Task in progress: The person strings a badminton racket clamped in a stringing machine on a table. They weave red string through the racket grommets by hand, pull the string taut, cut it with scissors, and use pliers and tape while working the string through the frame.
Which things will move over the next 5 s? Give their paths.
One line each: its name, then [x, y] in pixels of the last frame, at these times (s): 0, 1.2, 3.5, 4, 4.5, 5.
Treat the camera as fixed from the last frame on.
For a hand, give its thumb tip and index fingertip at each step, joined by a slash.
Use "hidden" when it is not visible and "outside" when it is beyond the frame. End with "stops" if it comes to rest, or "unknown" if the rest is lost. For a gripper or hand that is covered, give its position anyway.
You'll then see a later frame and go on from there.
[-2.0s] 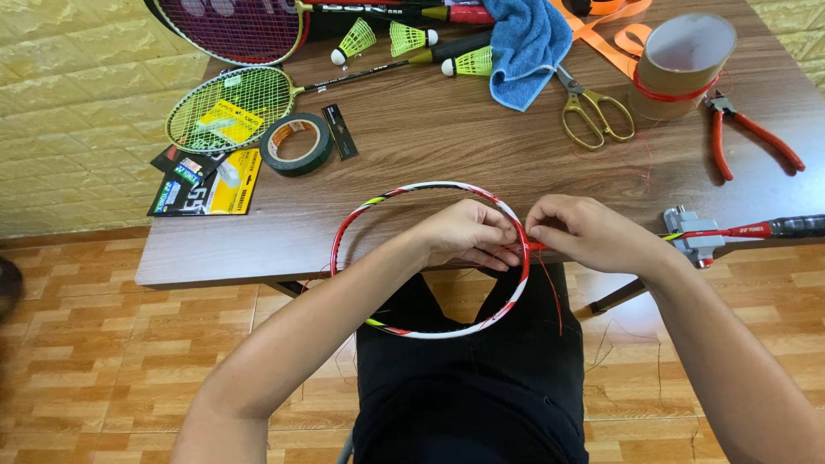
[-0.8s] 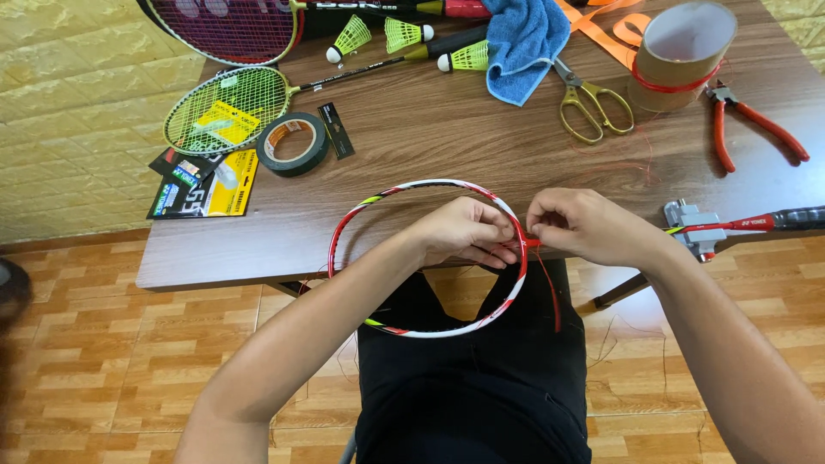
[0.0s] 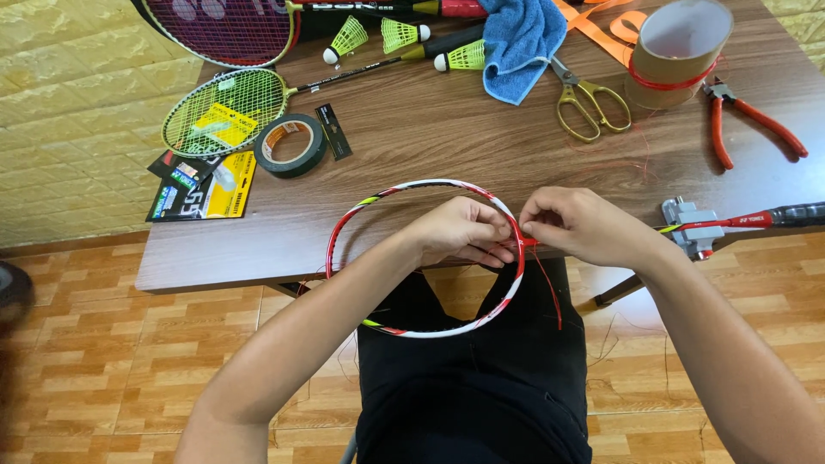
red racket string: [549, 278] [527, 268] [365, 263] [537, 234] [501, 232] [425, 331]
left hand: [508, 231]/[514, 239] [463, 221]/[461, 225] [130, 284]/[132, 284] [531, 256]/[535, 227] [507, 268]/[508, 186] [443, 277]/[438, 270]
right hand: [529, 230]/[527, 226] [519, 212]/[521, 200] unknown

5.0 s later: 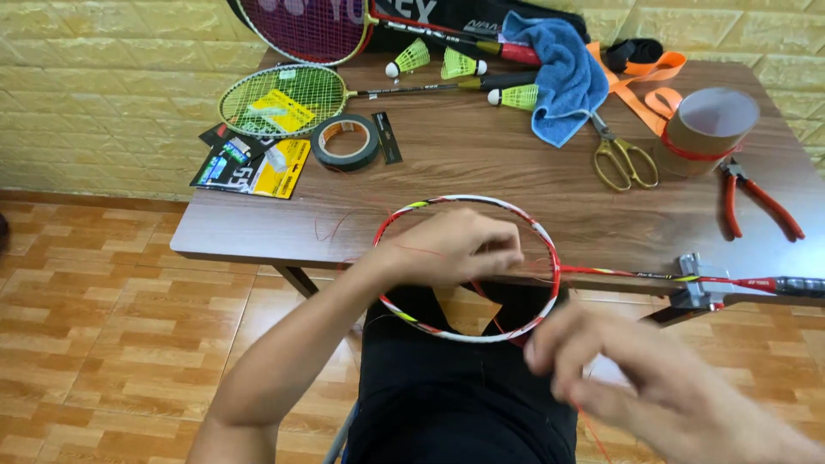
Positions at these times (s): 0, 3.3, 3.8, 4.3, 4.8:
red racket string: [496, 309] [427, 347] [423, 256] [410, 405] [419, 364]
right hand: [575, 394]/[577, 393] [543, 256]/[544, 248] [425, 212]/[434, 204] [478, 426]/[456, 379] [447, 377]/[473, 395]

